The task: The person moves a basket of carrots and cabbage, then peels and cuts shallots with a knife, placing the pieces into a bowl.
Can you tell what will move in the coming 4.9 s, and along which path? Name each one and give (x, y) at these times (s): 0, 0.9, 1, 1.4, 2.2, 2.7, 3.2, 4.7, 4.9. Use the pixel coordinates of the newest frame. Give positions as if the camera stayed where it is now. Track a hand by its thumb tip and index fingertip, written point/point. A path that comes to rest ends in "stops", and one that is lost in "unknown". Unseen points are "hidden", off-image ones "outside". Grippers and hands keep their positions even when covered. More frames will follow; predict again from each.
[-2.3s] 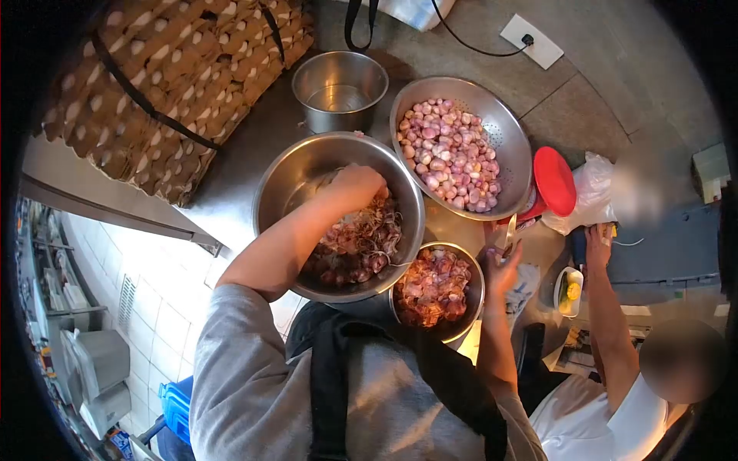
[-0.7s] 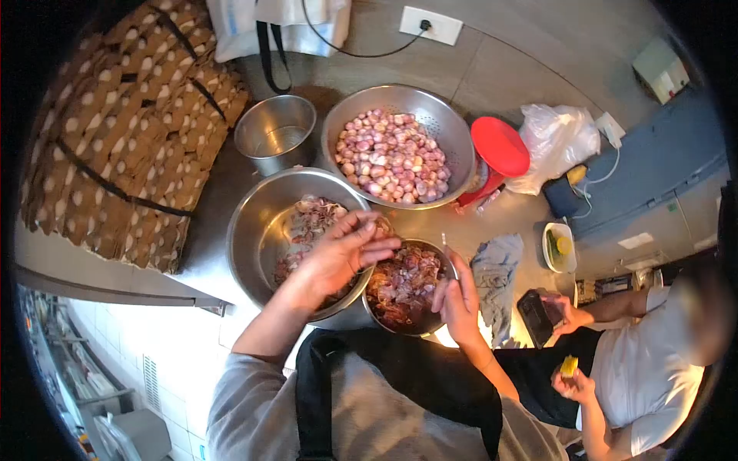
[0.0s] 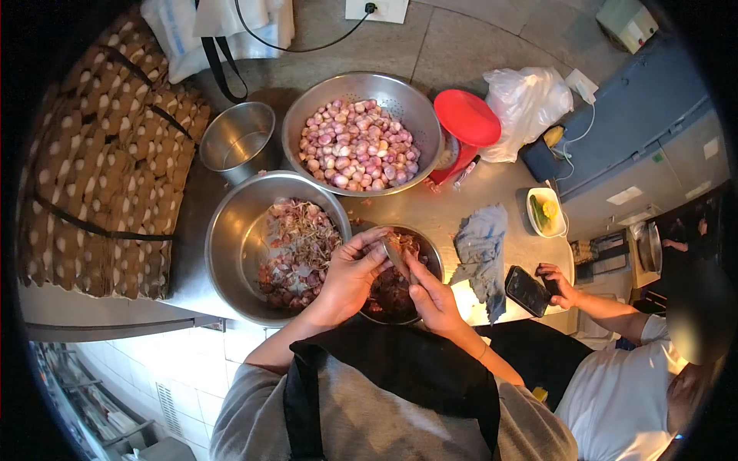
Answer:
small kitchen knife: (399, 262) (412, 251) (414, 251) (407, 256) (450, 242) (411, 266) (416, 257) (418, 252) (422, 244)
small shallot: (382, 248) (405, 261) (405, 263) (399, 266) (402, 266) (396, 263) (403, 263) (392, 259) (389, 260)
left hand: (382, 248)/(386, 231) (402, 270)/(404, 254) (398, 266)/(401, 257) (407, 275)/(403, 257) (397, 269)/(393, 244) (390, 265)/(383, 256) (397, 265)/(386, 258) (394, 268)/(393, 245) (392, 268)/(392, 251)
right hand: (410, 288)/(409, 256) (422, 272)/(417, 263) (425, 272)/(419, 265) (418, 277)/(415, 268) (461, 256)/(448, 255) (419, 290)/(414, 262) (423, 280)/(418, 256) (422, 275)/(437, 240) (424, 274)/(433, 242)

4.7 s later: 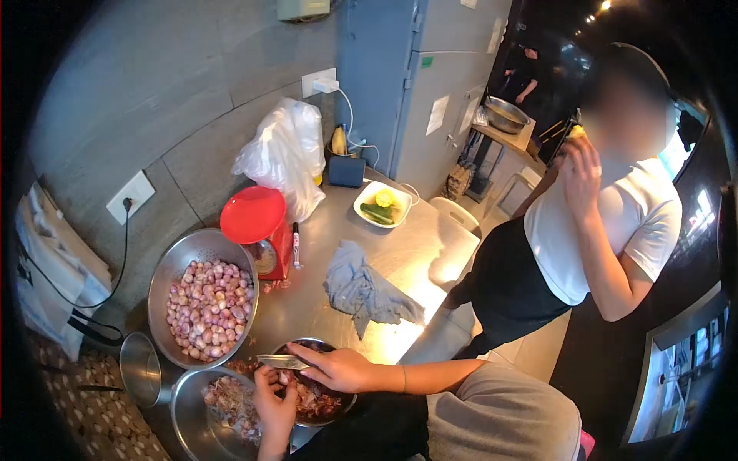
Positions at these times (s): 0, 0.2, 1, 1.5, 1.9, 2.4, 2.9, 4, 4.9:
small kitchen knife: (288, 362) (283, 356) (288, 359) (289, 360) (291, 360) (291, 361) (292, 363) (293, 362) (373, 269)
left hand: (292, 381)/(275, 369) (291, 383)/(278, 373) (288, 384)/(277, 380) (293, 380)/(286, 380) (293, 380)/(284, 379) (290, 384)/(287, 382) (292, 389)/(283, 376) stops
right hand: (308, 373)/(292, 341) (307, 372)/(287, 348) (311, 371)/(294, 346) (310, 372)/(294, 348) (311, 372)/(297, 349) (312, 373)/(298, 350) (314, 374)/(299, 349) (315, 374)/(299, 349) (373, 266)/(368, 274)

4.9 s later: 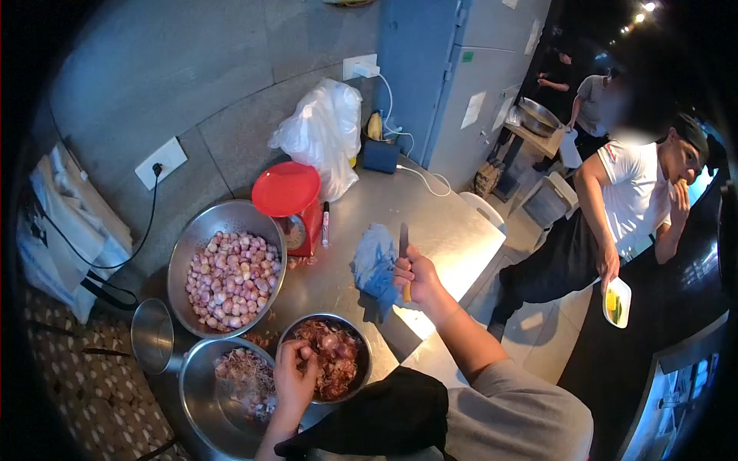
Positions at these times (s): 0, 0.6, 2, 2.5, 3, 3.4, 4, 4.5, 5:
small kitchen knife: (404, 254) (306, 332) (300, 354) (286, 356) (297, 353) (300, 343) (294, 346) (324, 332) (306, 333)
small shallot: (306, 353) (291, 347) (293, 362) (296, 361) (299, 361) (301, 354) (299, 354) (300, 354) (289, 345)
left hand: (312, 362)/(304, 352) (298, 350)/(284, 340) (302, 366)/(283, 363) (296, 363)/(284, 360) (305, 368)/(289, 357) (306, 360)/(293, 349) (306, 361)/(290, 347) (299, 359)/(283, 345) (287, 355)/(280, 340)
right hand: (404, 250)/(399, 258) (324, 342)/(307, 328) (315, 362)/(304, 359) (318, 371)/(301, 353) (318, 365)/(312, 361) (318, 357)/(312, 352) (318, 360)/(313, 353) (326, 336)/(317, 325) (323, 348)/(308, 343)

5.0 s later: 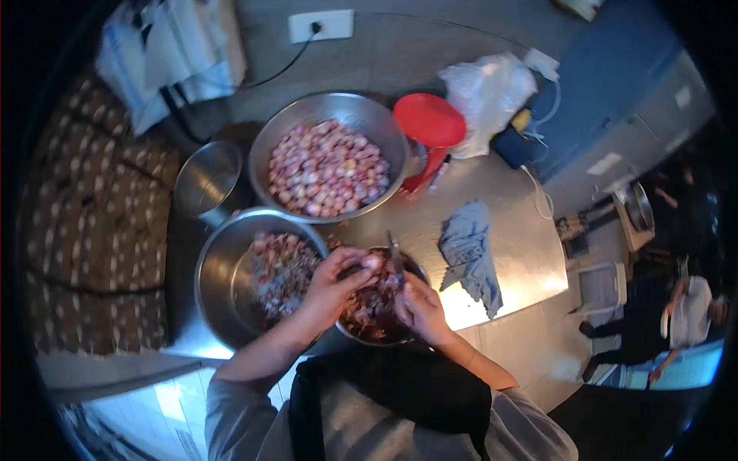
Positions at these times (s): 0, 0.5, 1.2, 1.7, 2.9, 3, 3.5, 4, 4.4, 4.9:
small kitchen knife: (397, 260) (377, 267) (373, 272) (372, 268) (368, 271) (371, 270) (386, 261) (381, 269) (401, 253) (382, 274)
small shallot: (372, 263) (363, 264) (359, 266) (362, 268) (357, 273) (358, 269) (372, 262) (370, 272) stops
left hand: (365, 271)/(365, 252) (363, 270)/(353, 254) (364, 275)/(339, 249) (364, 276)/(337, 252) (360, 277)/(341, 254) (363, 277)/(343, 258) (362, 272)/(350, 253) (363, 276)/(358, 254) (362, 279)/(364, 263) (369, 277)/(369, 257)
right hand: (407, 284)/(389, 271) (390, 290)/(383, 261) (386, 292)/(381, 261) (389, 289)/(381, 264) (383, 294)/(380, 263) (386, 294)/(381, 265) (397, 287)/(389, 262) (393, 296)/(383, 274) (412, 276)/(400, 255) (396, 295)/(389, 267)

